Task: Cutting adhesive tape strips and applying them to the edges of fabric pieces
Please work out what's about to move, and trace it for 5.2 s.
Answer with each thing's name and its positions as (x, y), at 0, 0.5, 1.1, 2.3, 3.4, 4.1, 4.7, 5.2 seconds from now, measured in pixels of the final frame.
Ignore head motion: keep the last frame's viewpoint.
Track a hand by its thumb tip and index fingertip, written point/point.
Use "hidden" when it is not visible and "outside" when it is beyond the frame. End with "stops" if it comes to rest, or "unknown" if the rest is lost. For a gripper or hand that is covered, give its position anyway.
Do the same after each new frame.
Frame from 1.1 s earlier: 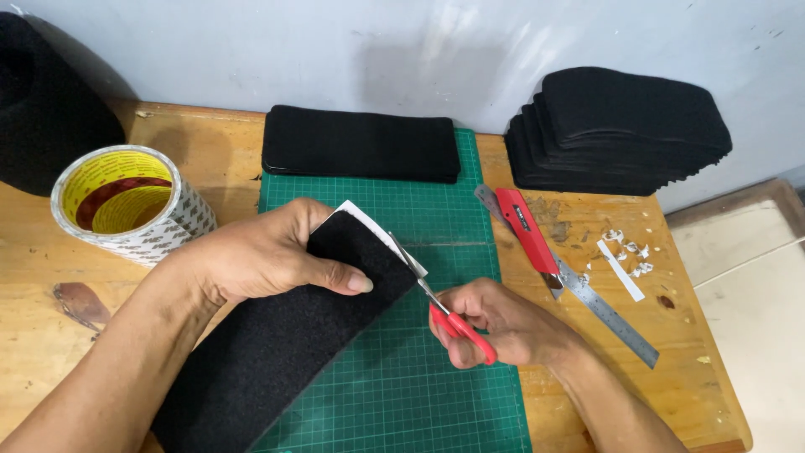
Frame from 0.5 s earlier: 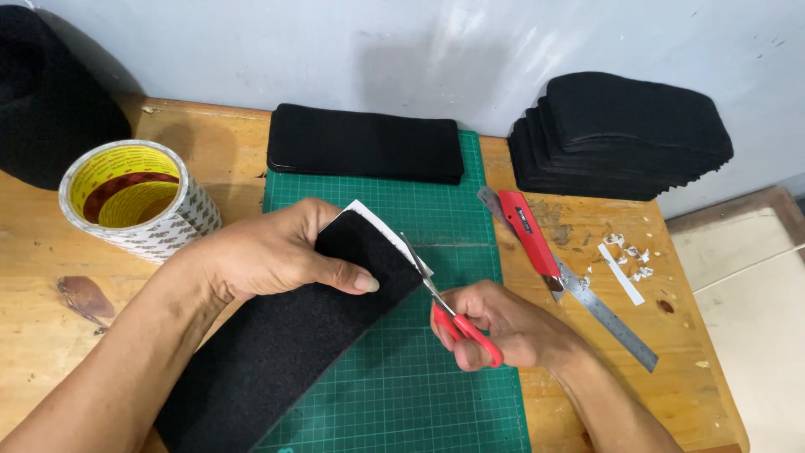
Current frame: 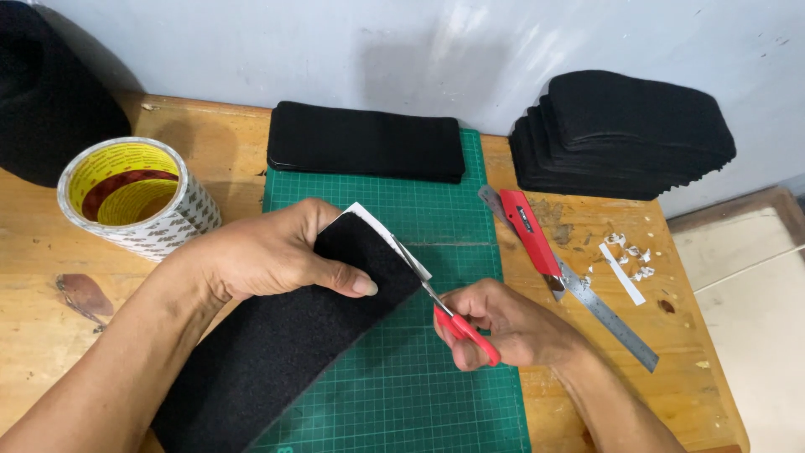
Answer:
left hand: (369, 295)/(371, 287) (371, 293)/(360, 289) (374, 296)/(368, 290) (377, 299)/(357, 295) (388, 286)/(377, 292) (379, 279)/(370, 283) (384, 289)/(373, 294) (385, 295)/(379, 296)

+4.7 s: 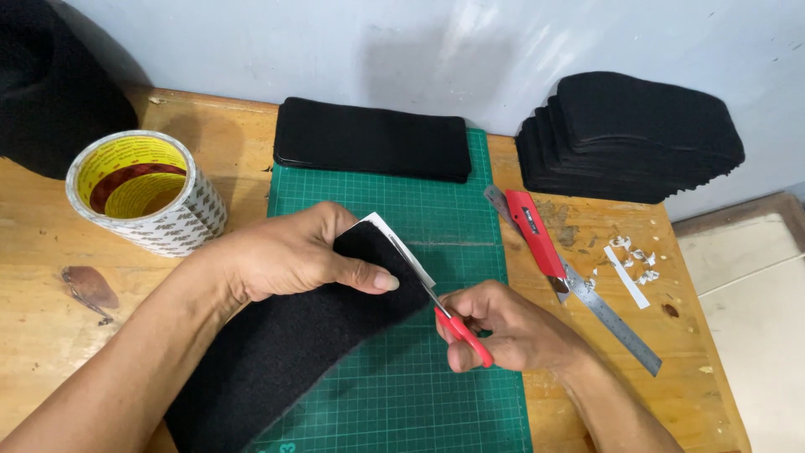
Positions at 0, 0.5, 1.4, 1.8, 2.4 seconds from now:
left hand: (391, 287)/(379, 292) (391, 293)/(385, 295) (386, 278)/(368, 283) (401, 304)/(378, 306) (388, 263)/(376, 281)

